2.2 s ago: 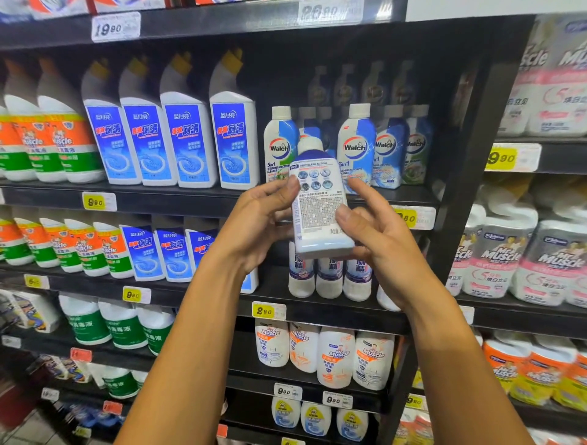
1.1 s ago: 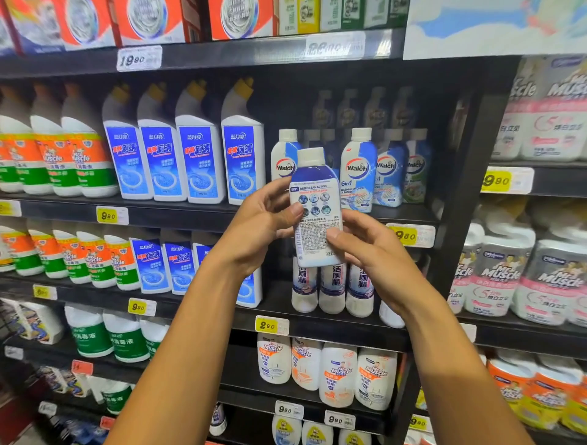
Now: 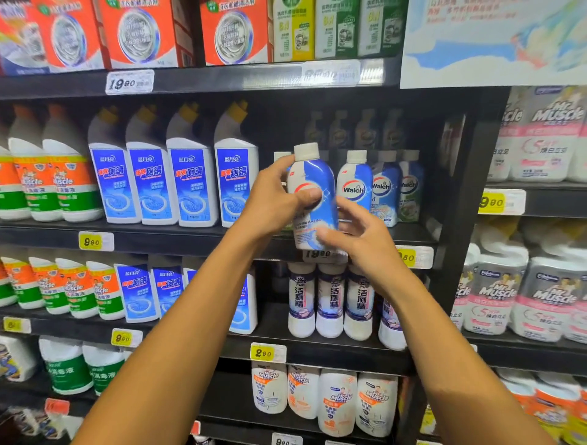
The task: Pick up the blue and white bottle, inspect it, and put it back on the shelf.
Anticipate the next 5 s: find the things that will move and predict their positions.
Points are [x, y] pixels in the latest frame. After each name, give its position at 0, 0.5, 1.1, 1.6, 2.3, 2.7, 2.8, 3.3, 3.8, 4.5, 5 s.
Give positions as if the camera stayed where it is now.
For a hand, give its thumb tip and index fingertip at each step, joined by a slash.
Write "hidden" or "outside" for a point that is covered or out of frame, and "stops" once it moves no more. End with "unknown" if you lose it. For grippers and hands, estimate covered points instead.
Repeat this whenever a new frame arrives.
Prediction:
blue and white Walch 6in1 bottle: [312, 197] [321, 189] [342, 193] [353, 194] [355, 188] stops
blue and white Walch 6in1 bottle: [355, 188] [355, 192] [379, 193] [389, 194] stops
green, blue and white Walch 5in1 bottle: [282, 161] [282, 161] [282, 161] [282, 161] [287, 180] [260, 180] [258, 180] [261, 179] [297, 183] [363, 206] [398, 220]
left hand: [317, 194]/[312, 166] [328, 189]/[318, 166] [352, 190]/[326, 169] [356, 210]/[337, 188] [289, 198]/[287, 186] [287, 211]/[282, 203] [286, 212]/[280, 201] [274, 199]/[274, 189] [299, 202]/[300, 182] [324, 231]/[319, 189] [330, 242]/[331, 199]
right hand: [318, 231]/[324, 201] [345, 210]/[364, 201] [370, 210]/[390, 198] [383, 210]/[403, 195] [348, 193]/[355, 173] [287, 209]/[295, 195] [286, 211]/[293, 198] [292, 212]/[296, 199] [322, 219]/[323, 204] [340, 244]/[355, 208] [348, 247]/[366, 211]

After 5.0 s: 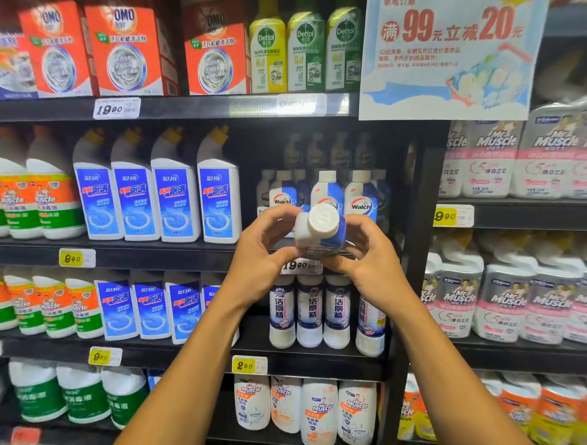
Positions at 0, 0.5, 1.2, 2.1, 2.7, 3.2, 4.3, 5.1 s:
green, blue and white Walch 5in1 bottle: [320, 231] [317, 240] [333, 282] [337, 282] [345, 290] [305, 271] [262, 207] [278, 208]
left hand: [302, 253]/[301, 214] [301, 243]/[296, 215] [317, 258]/[319, 257] [345, 272]/[346, 262] [332, 276]/[349, 267] [293, 244]/[311, 250] [264, 200]/[262, 194] [277, 223]/[267, 202]
right hand: [318, 257]/[333, 225] [329, 264]/[329, 235] [347, 267]/[332, 268] [361, 303]/[352, 276] [374, 317]/[364, 292] [325, 268]/[317, 267] [241, 241]/[259, 216] [283, 228]/[292, 221]

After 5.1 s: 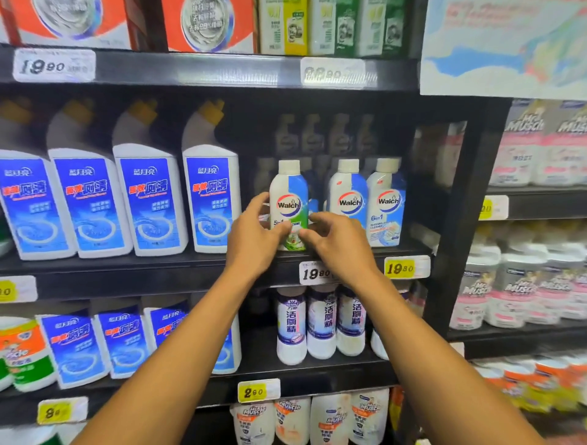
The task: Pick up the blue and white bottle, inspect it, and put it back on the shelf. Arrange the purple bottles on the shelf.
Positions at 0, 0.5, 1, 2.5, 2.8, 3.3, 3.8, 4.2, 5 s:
green, blue and white Walch 5in1 bottle: [289, 206] [306, 205] [304, 205] [308, 209] stops
grey and pink Mr Muscle twin pack: [534, 142] [534, 142] [534, 142] [534, 142] [534, 142] [534, 142] [534, 142] [519, 125] [545, 118]
left hand: [290, 224]/[275, 199] [308, 226]/[291, 197] [308, 226]/[289, 199] [464, 239]/[462, 217] outside outside [546, 152]/[544, 134] [538, 128]/[542, 103] [521, 119]/[534, 126]
right hand: [299, 230]/[306, 220] [379, 218]/[398, 199] [384, 220]/[395, 200] [569, 237]/[579, 215] outside outside outside [537, 85]/[548, 73] [564, 90]/[582, 63]

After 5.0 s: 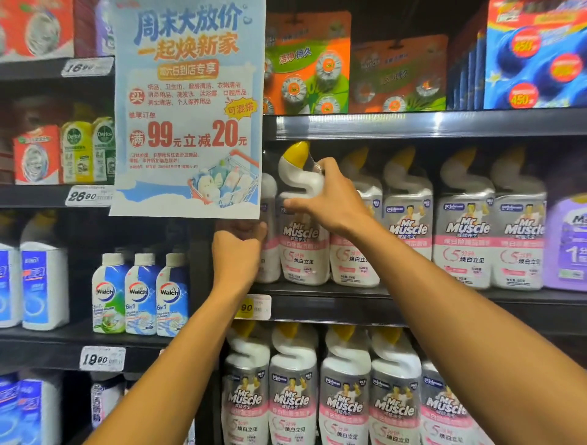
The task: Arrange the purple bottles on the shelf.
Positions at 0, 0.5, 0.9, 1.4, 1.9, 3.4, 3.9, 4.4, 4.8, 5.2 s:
purple Magic cleaner twin pack: [573, 240] [573, 240] [573, 240] [573, 240] [573, 240] [573, 240] outside outside outside outside
left hand: [266, 224]/[265, 231] [268, 236]/[234, 218] [265, 236]/[226, 225] [268, 237]/[242, 247] [303, 262]/[279, 235] outside outside outside/[586, 247] outside/[575, 241] outside
right hand: [282, 202]/[313, 177] [281, 195]/[310, 187] [284, 194]/[319, 191] [313, 210]/[325, 178] [366, 232]/[372, 200] outside outside outside outside outside

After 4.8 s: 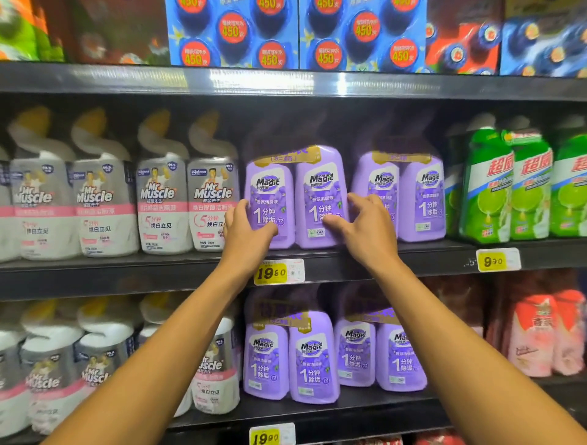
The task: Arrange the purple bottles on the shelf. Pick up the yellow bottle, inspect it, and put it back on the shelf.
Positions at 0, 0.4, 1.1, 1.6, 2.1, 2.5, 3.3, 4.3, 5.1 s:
purple Magic cleaner twin pack: [295, 197] [293, 196] [295, 198] [298, 211] stops
left hand: [276, 227]/[255, 203] [274, 226]/[259, 202] [266, 233]/[256, 206] [246, 279]/[251, 258] [112, 433]/[125, 421] outside outside outside outside
right hand: [323, 214]/[337, 202] [323, 216]/[342, 200] [326, 217]/[341, 204] [338, 255]/[339, 244] [224, 391]/[216, 396] outside outside outside outside

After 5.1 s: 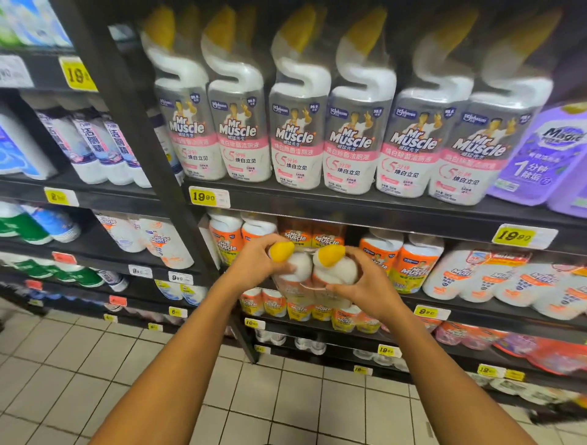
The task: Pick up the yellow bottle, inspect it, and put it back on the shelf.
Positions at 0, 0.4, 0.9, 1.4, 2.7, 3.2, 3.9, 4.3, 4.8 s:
yellow and orange Mr Muscle twin pack: [314, 277] [304, 290] [264, 262] [225, 270] [251, 270] [254, 251] [222, 258] [252, 252] [253, 262]
left hand: [295, 269]/[292, 252] [277, 278]/[270, 247] [207, 285]/[236, 265] [139, 285]/[165, 271] [123, 258]/[168, 264] [150, 252]/[159, 213] [64, 263]/[152, 252] [142, 258]/[190, 271] [131, 248]/[176, 268]
right hand: [325, 288]/[334, 252] [335, 261]/[347, 238] [284, 248]/[270, 248] [183, 277]/[188, 272] [245, 286]/[226, 280] [216, 290]/[247, 266] [226, 264]/[238, 241] [246, 267]/[244, 265] [256, 279]/[251, 275]

